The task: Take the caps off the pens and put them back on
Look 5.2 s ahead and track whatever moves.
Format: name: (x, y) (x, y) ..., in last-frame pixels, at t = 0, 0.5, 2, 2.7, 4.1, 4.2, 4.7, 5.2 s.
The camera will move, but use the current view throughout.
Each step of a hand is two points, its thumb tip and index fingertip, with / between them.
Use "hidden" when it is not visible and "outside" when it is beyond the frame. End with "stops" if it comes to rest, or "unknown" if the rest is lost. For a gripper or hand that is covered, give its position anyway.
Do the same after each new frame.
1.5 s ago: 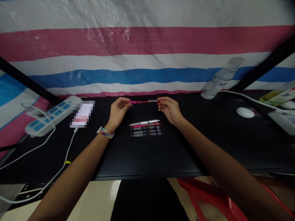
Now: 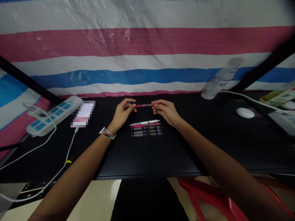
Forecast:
left hand: (137, 104)/(136, 101) (136, 104)/(135, 101) (138, 106)/(138, 108) (139, 106)/(138, 103) stops
right hand: (153, 104)/(152, 103) (152, 105)/(152, 103) (153, 104)/(153, 103) (159, 100)/(156, 97) (161, 100)/(158, 97) stops

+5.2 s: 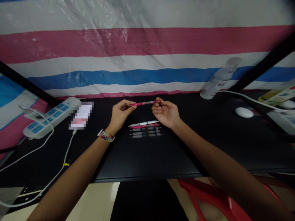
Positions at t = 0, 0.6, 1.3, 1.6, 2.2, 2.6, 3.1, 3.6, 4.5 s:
red pen with clear barrel: (144, 103) (144, 102) (141, 104) (145, 114) (144, 120) stops
left hand: (138, 106)/(135, 104) (138, 106)/(135, 104) (137, 107)/(134, 104) (141, 115)/(141, 115) (141, 120)/(142, 121) (140, 118)/(142, 120) (140, 114)/(143, 116) (138, 114)/(143, 115) (138, 110)/(142, 117)
right hand: (159, 100)/(157, 98) (162, 98)/(157, 96) (153, 102)/(150, 101) (152, 111)/(149, 111) (150, 118)/(148, 121) (151, 119)/(147, 121) (151, 112)/(150, 108) (150, 114)/(147, 111) (149, 116)/(144, 116)

